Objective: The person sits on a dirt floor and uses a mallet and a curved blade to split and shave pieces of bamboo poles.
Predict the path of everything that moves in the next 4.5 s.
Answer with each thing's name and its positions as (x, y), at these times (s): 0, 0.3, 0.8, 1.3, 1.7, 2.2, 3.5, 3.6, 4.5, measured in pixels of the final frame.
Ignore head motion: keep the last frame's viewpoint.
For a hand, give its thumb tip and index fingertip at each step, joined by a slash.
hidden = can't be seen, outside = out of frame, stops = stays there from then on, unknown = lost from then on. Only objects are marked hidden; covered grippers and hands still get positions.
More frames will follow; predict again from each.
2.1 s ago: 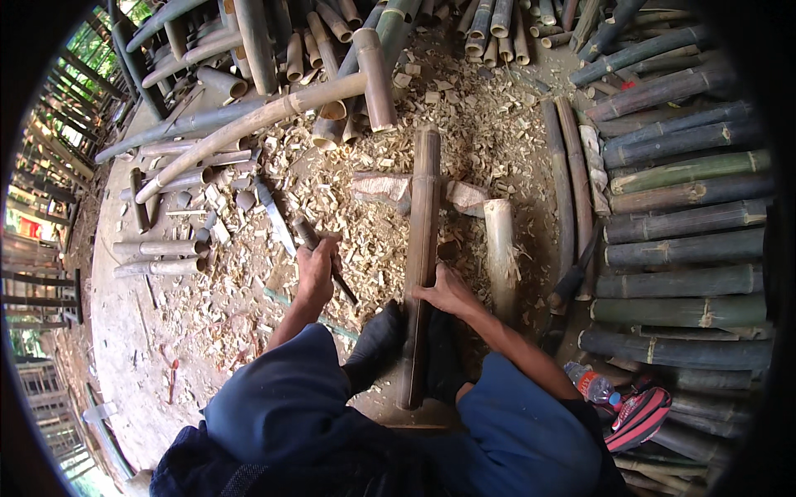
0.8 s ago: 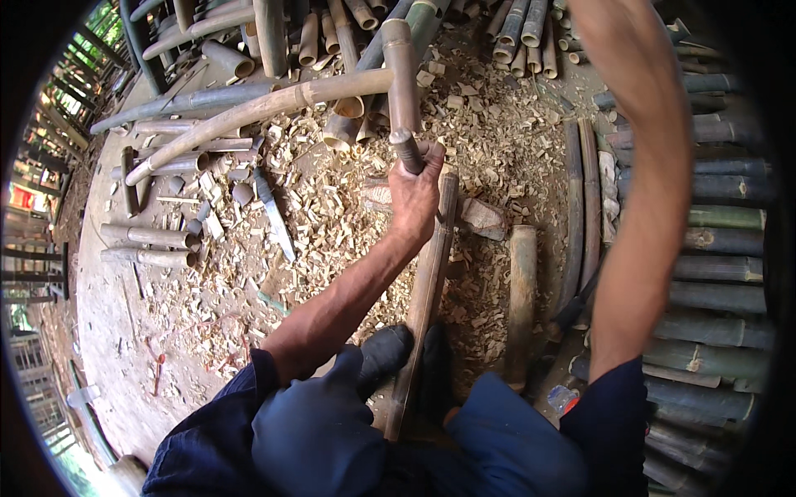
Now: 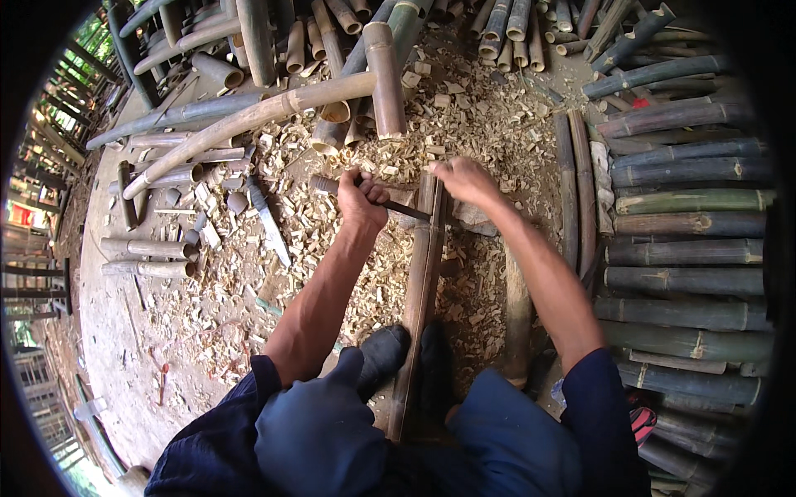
metal chisel: (371, 199) (366, 202) (342, 239) (342, 239) (342, 239) (342, 239) (327, 236) (342, 232) (387, 191)
thick pale bamboo mallet: (517, 304) (517, 304) (517, 304) (517, 304) (517, 304) (517, 304) (511, 293) (520, 296) (541, 257)
thin bamboo strip: hidden hidden (446, 276) (472, 294) (360, 236) (267, 231) (196, 138) stops
left hand: (356, 167)/(362, 177) (351, 170)/(356, 179) (421, 268)/(412, 256) (468, 297)/(463, 331) (221, 79)/(241, 86) (283, 176)/(278, 143) (319, 209)/(299, 204) (323, 210)/(304, 204) (385, 149)/(391, 157)
right hand: (434, 161)/(448, 175) (428, 180)/(441, 183) (460, 172)/(473, 185) (547, 157)/(520, 157) (579, 203)/(546, 204) (489, 291)/(485, 292) (497, 303)/(516, 286) (498, 306)/(521, 288) (527, 316)/(534, 282)

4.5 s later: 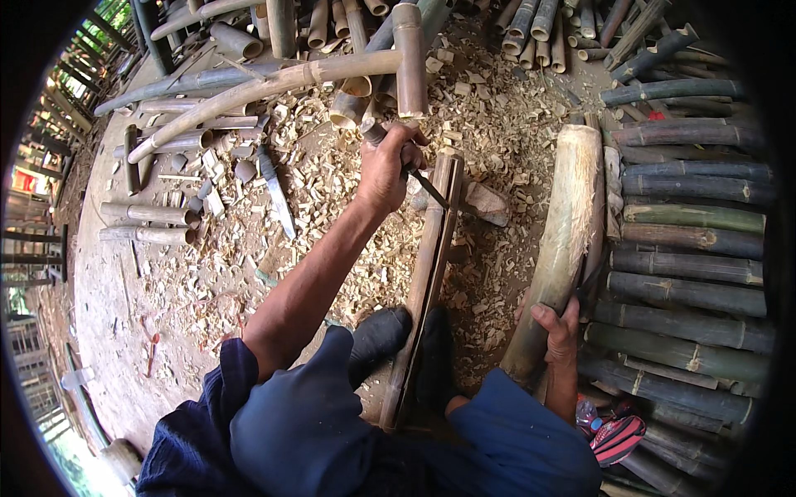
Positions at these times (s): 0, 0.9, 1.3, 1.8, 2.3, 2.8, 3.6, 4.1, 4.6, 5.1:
brown bamboo pole with a slit: (424, 288) (424, 288) (424, 288) (424, 288) (424, 288) (424, 288) (424, 288) (437, 227) (440, 210) (440, 208)
metal chisel: (409, 166) (444, 162) (454, 295) (525, 168) (505, 181) (482, 166) (395, 282) (323, 262) (338, 274) (390, 263)
thick pale bamboo mallet: (560, 248) (541, 85) (528, 153) (636, 226) (632, 242) (574, 197) (526, 273) stops
left hand: (412, 125)/(417, 134) (472, 147)/(474, 160) (469, 303)/(476, 288) (568, 177)/(547, 180) (540, 200)/(523, 195) (511, 181)/(505, 178) (426, 296)/(437, 283) (336, 261)/(324, 250) (367, 272)/(352, 270) (424, 272)/(409, 267)
right hand: (537, 309)/(545, 277) (545, 181)/(564, 105) (543, 230)/(565, 161) (589, 276)/(626, 228) (589, 293)/(613, 249) (553, 255)/(589, 209) (507, 298)/(535, 283) (426, 228)/(462, 218) (464, 347)/(455, 359) (417, 288)/(440, 288)

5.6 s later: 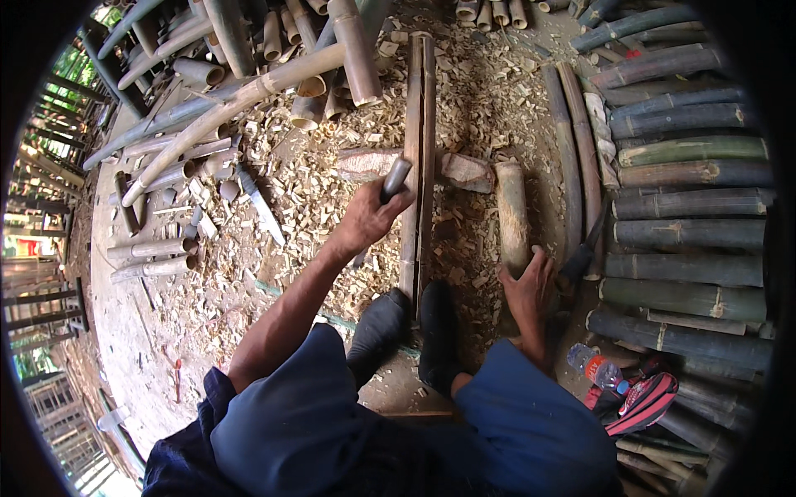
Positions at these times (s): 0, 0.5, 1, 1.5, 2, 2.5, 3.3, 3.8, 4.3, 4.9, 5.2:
brown bamboo pole with a slit: (418, 178) (418, 178) (418, 178) (418, 178) (418, 178) (418, 178) (418, 178) (419, 178) (412, 251) stops
metal chisel: (379, 211) (485, 237) (478, 245) (466, 243) (462, 249) (446, 315) (319, 284) (305, 299) (291, 315) stops
thick pale bamboo mallet: (512, 239) (518, 243) (585, 251) (647, 214) (553, 203) (539, 246) (507, 241) stops
curved blade with wooden handle: hidden hidden hidden hidden hidden hidden (551, 331) (589, 346) (463, 266) (452, 228) (448, 223)
left hand: (426, 202)/(410, 206) (515, 253)/(499, 256) (493, 270)/(483, 264) (479, 267)/(477, 258) (480, 272)/(482, 263) (445, 336)/(466, 328) (330, 283)/(322, 273) (432, 229)/(419, 222) (427, 270)/(408, 251) (428, 250)/(419, 241) (427, 252)/(414, 241)
right hand: (504, 269)/(534, 253) (502, 276)/(527, 260) (550, 303)/(570, 263) (571, 305)/(615, 235) (532, 300)/(569, 235) (520, 290)/(540, 253) (534, 346)/(560, 336) (586, 337)/(595, 327) (464, 262)/(455, 246) (460, 213)/(441, 206) (456, 207)/(439, 202)

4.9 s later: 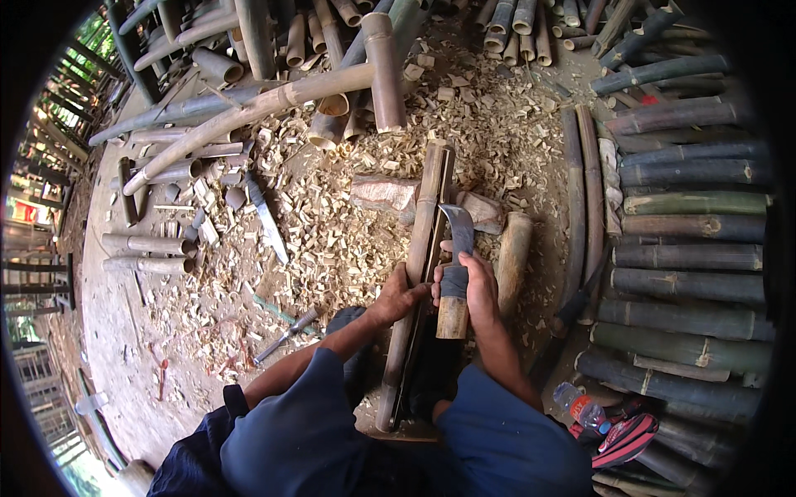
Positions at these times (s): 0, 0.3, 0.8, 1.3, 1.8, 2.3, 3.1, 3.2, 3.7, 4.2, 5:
curved blade with wooden handle: (456, 268) (453, 264) (474, 210) (461, 257) (459, 260) (458, 208) (478, 242) (476, 258) (448, 291) (448, 271) (461, 281)
left hand: (427, 284)/(418, 273) (426, 286)/(414, 272) (428, 287)/(423, 270) (435, 289)/(407, 275) (433, 289)/(408, 277) (436, 288)/(408, 274) (432, 294)/(413, 273) (432, 298)/(410, 277) (432, 303)/(400, 287) (433, 305)/(401, 290) (422, 305)/(418, 288)
right hand: (465, 253)/(446, 244) (462, 247)/(444, 239) (478, 197)/(461, 191) (459, 261)/(462, 238) (451, 257)/(456, 233) (461, 189)/(462, 183) (485, 229)/(469, 219) (481, 243)/(466, 232) (453, 273)/(443, 265) (449, 250)/(439, 250) (458, 267)/(453, 272)

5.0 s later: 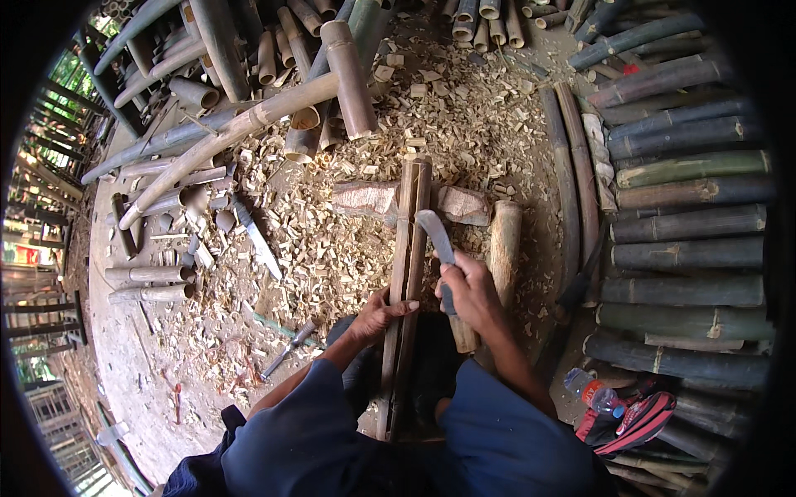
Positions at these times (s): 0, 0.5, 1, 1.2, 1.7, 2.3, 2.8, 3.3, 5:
brown bamboo pole with a slit: (403, 296) (405, 298) (403, 298) (406, 299) (408, 272) (408, 243) (406, 242) (401, 258) (405, 256)
curved blade with wooden handle: (449, 278) (443, 275) (430, 271) (434, 246) (454, 301) (441, 326) (430, 288) (432, 293) (431, 318)
left hand: (415, 307)/(411, 289) (424, 313)/(399, 291) (428, 308)/(402, 289) (429, 308)/(400, 291) (417, 322)/(400, 304) (415, 279)/(401, 268) (416, 275)/(399, 268) (414, 301)/(389, 291) (423, 299)/(392, 285)
right hand: (444, 265)/(440, 270) (435, 261)/(438, 263) (429, 250)/(427, 257) (429, 223)/(429, 229) (459, 288)/(444, 273) (442, 308)/(428, 301) (433, 267)/(422, 264) (434, 270)/(423, 266) (429, 323)/(433, 308)

